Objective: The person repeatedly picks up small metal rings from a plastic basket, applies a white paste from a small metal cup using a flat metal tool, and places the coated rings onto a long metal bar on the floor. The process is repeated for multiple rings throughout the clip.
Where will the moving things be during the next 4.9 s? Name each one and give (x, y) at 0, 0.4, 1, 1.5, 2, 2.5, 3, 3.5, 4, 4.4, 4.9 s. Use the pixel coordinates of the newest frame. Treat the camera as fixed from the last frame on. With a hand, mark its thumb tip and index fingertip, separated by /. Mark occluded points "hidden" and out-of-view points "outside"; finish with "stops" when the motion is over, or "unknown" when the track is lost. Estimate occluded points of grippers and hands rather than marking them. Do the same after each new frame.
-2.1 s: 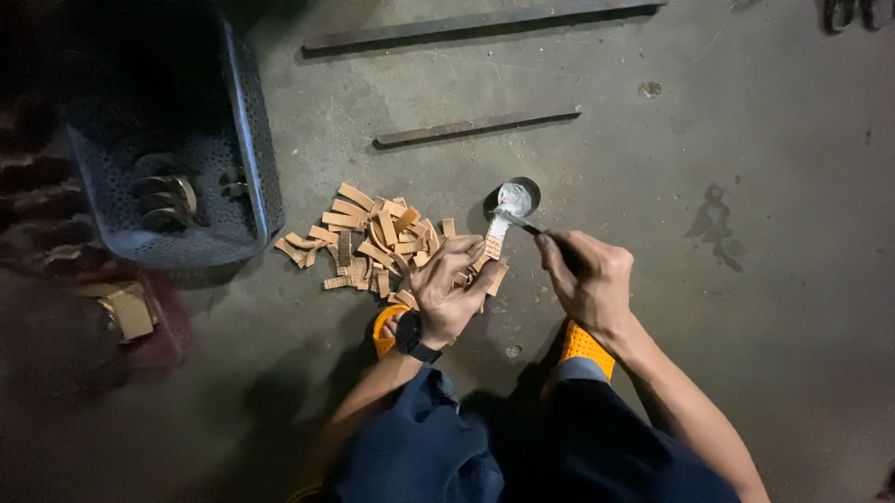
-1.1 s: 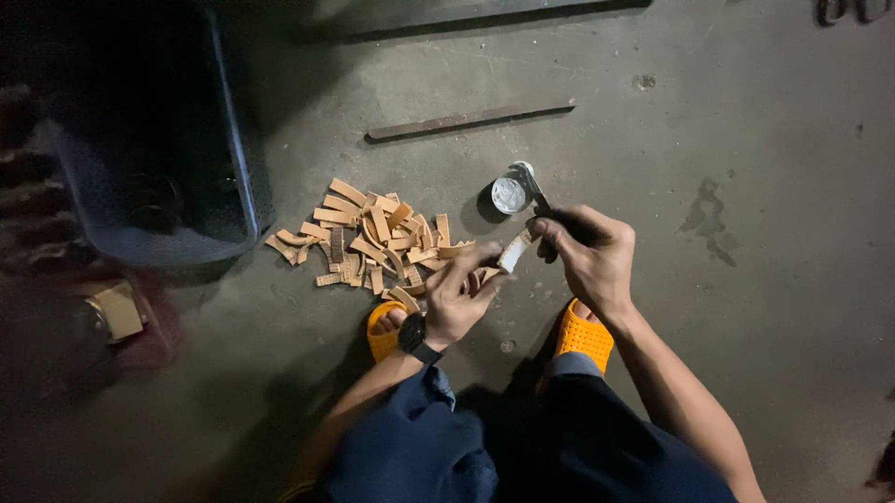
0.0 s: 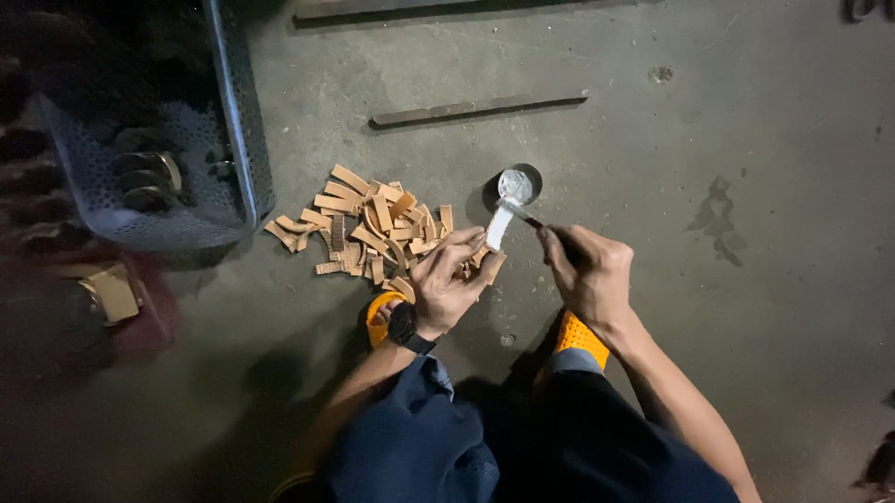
flat metal spatula: (534, 222) (570, 228) (533, 281) (525, 258) (492, 259) (559, 245) (603, 276) (587, 265) (578, 282) (588, 273) (597, 261)
tan curved lining strip: (498, 228) (479, 169) outside outside stops
curved metal brake shoe: hidden hidden hidden hidden (219, 173) (165, 323) (554, 274) (547, 272) (562, 277) (572, 292) (567, 294)
left hand: (502, 252)/(482, 251) (467, 199)/(455, 185) outside (320, 75)/(283, 81) (269, 181)/(261, 185) (277, 267)/(286, 270) (540, 296)/(528, 283) (531, 295)/(514, 291) (545, 301)/(531, 288) (538, 309)/(534, 294) (519, 315)/(528, 289)
right hand: (548, 236)/(544, 248) (572, 241)/(573, 241) (533, 285)/(538, 285) (531, 267)/(535, 265) (497, 269)/(503, 266) (567, 250)/(570, 245) (621, 283)/(614, 305) (609, 273)/(603, 289) (598, 296)/(596, 294) (616, 282)/(607, 290) (615, 272)/(604, 276)

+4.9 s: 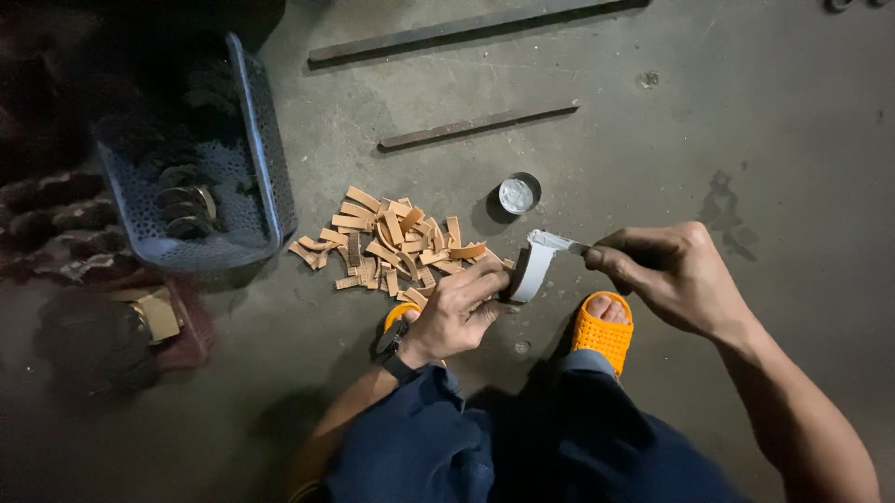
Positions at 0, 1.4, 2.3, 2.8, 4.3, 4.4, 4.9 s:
flat metal spatula: (576, 247) (623, 272) (567, 232) (531, 232) (519, 270) (519, 268) (532, 257)
curved metal brake shoe: (533, 268) outside outside stops
curved metal brake shoe: hidden hidden hidden (226, 197) (426, 240) (433, 240) (459, 244)
left hand: (512, 305)/(518, 279) (624, 26)/(610, 23) (194, 193)/(193, 198) (277, 187)/(283, 192) (480, 283)/(474, 270) (483, 285)/(477, 270) (491, 291)/(491, 265)
right hand: (592, 256)/(585, 262) (627, 286)/(619, 288) (572, 242)/(579, 234) (544, 242)/(548, 239) (537, 284)/(546, 277) (533, 281)/(543, 276) (549, 274)/(554, 264)

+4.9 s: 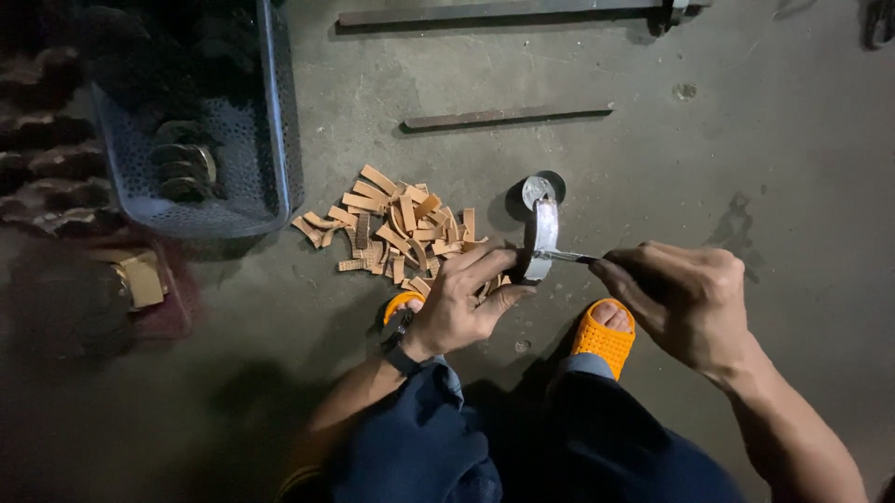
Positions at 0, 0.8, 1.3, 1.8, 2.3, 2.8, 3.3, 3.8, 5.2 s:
flat metal spatula: (580, 258) (606, 256) (621, 189) (544, 250) (557, 259) (566, 231) (545, 229) (548, 229) (540, 240)
curved metal brake shoe: (541, 240) (561, 272) (555, 239) outside outside (661, 11) hidden hidden hidden
tan curved lining strip: hidden hidden hidden hidden hidden hidden hidden (410, 243) (525, 215)
left hand: (532, 291)/(532, 263) (524, 306)/(536, 288) (552, 293)/(541, 279) (597, 73)/(590, 63) (644, 26)/(638, 19) (472, 130)/(466, 121) (423, 281)/(430, 269) (420, 263)/(424, 250) (525, 243)/(505, 232)
right hand: (598, 279)/(603, 269) (622, 264)/(613, 271) (630, 213)/(623, 210) (552, 265)/(550, 260) (553, 260)/(568, 273) (573, 243)/(572, 239) (549, 240)/(551, 225) (555, 242)/(559, 236) (546, 242)/(545, 263)

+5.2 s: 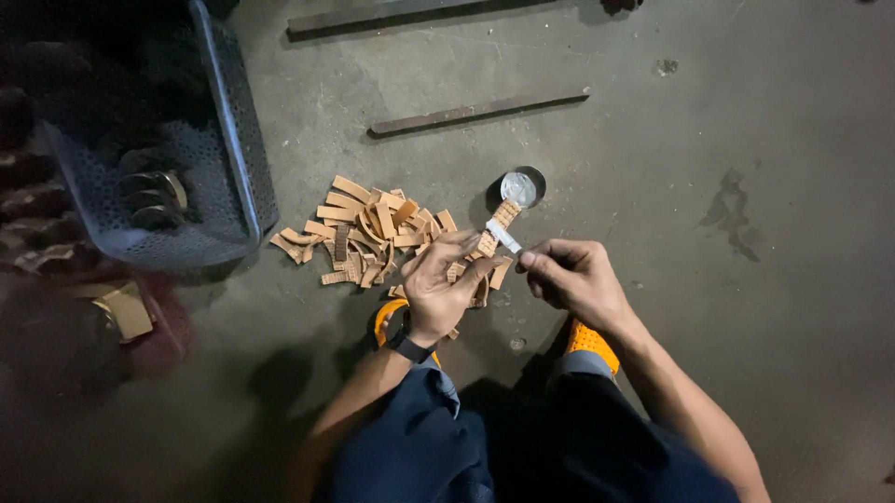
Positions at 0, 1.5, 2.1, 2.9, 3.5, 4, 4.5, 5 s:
flat metal spatula: (517, 250) (513, 248) (526, 248) (532, 245) (507, 244) (531, 250) (533, 235) (522, 236)
tan curved lining strip: (496, 228) (495, 236) (485, 233) (471, 228) (478, 229) (473, 229) (491, 240) (486, 279)
left hand: (499, 257)/(476, 248) (494, 260)/(474, 252) (485, 257)/(467, 254) (468, 257)/(448, 253) (476, 257)/(456, 255) (475, 257)/(455, 253) (490, 265)/(474, 255) (486, 248)/(491, 234)
right hand: (523, 253)/(524, 273) (520, 254)/(523, 272) (536, 256)/(542, 274) (538, 253)/(540, 268) (500, 251)/(508, 255) (539, 260)/(534, 270) (543, 243)/(544, 259) (516, 249)/(516, 241)

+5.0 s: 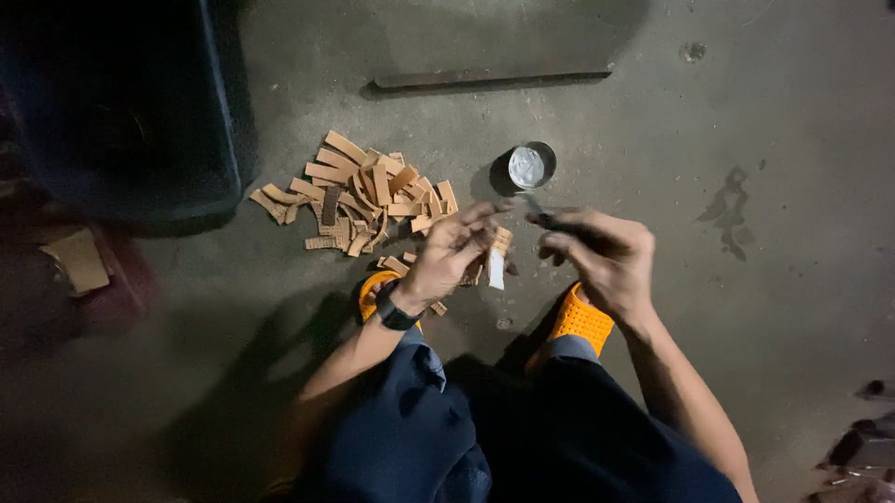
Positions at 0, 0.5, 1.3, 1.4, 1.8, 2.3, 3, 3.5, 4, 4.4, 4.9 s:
flat metal spatula: (545, 217) (547, 175) (548, 217) (546, 218) (535, 220) (565, 201) (540, 234) (548, 226) (545, 229) (544, 225) (568, 241)
tan curved lining strip: (498, 258) (522, 222) (499, 203) (498, 200) (508, 211) (509, 211) (507, 210) (516, 216) (504, 209) (512, 217) (492, 153)
left hand: (501, 226)/(507, 211) (507, 249)/(496, 222) (493, 234)/(475, 226) (492, 232)/(475, 226) (503, 241)/(487, 240) (499, 241)/(481, 239) (499, 239)/(481, 232) (506, 245)/(493, 241) (499, 240)/(481, 233) (503, 244)/(489, 238) (476, 183)/(465, 166)
right hand: (537, 230)/(538, 221) (535, 200)/(544, 201) (554, 229)/(553, 240) (550, 237)/(548, 242) (544, 231)/(536, 239) (570, 221)/(569, 242) (545, 240)/(548, 259) (563, 241)/(560, 243) (553, 244)/(551, 257) (551, 241)/(547, 242) (569, 255)/(575, 275)

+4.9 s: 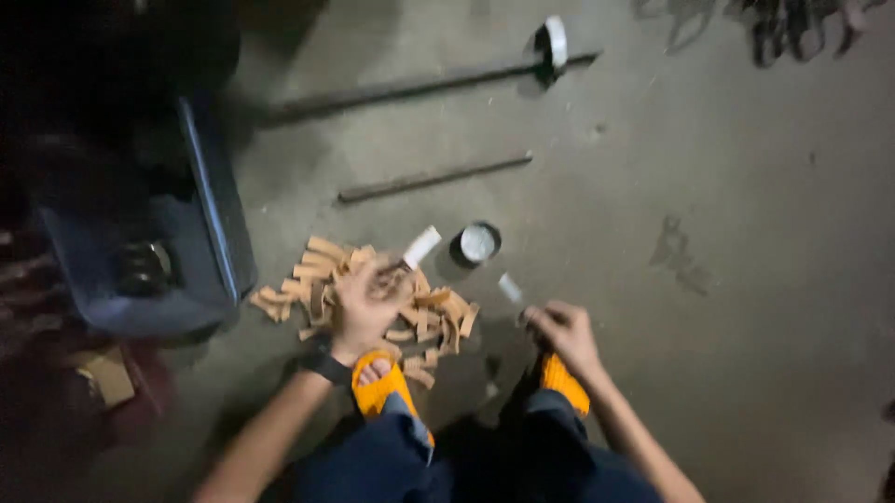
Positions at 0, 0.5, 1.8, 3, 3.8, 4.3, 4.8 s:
flat metal spatula: (523, 303) (503, 335) (499, 263) (509, 263) (514, 277) (500, 339) (493, 326)
tan curved lining strip: (420, 247) outside hidden (504, 1) hidden hidden hidden
curved metal brake shoe: hidden hidden hidden (49, 162) (313, 305) (451, 301) (441, 306)
left hand: (414, 271)/(402, 259) outside (482, 262)/(468, 220) (65, 148)/(50, 163) (332, 316)/(330, 302) (465, 351)/(449, 331) (455, 350)/(443, 335)
right hand: (526, 315)/(536, 333) (509, 342)/(528, 357) (505, 262)/(510, 269) (523, 270)/(523, 256) (525, 285)/(523, 278) (507, 342)/(506, 350) (507, 332)/(505, 340)

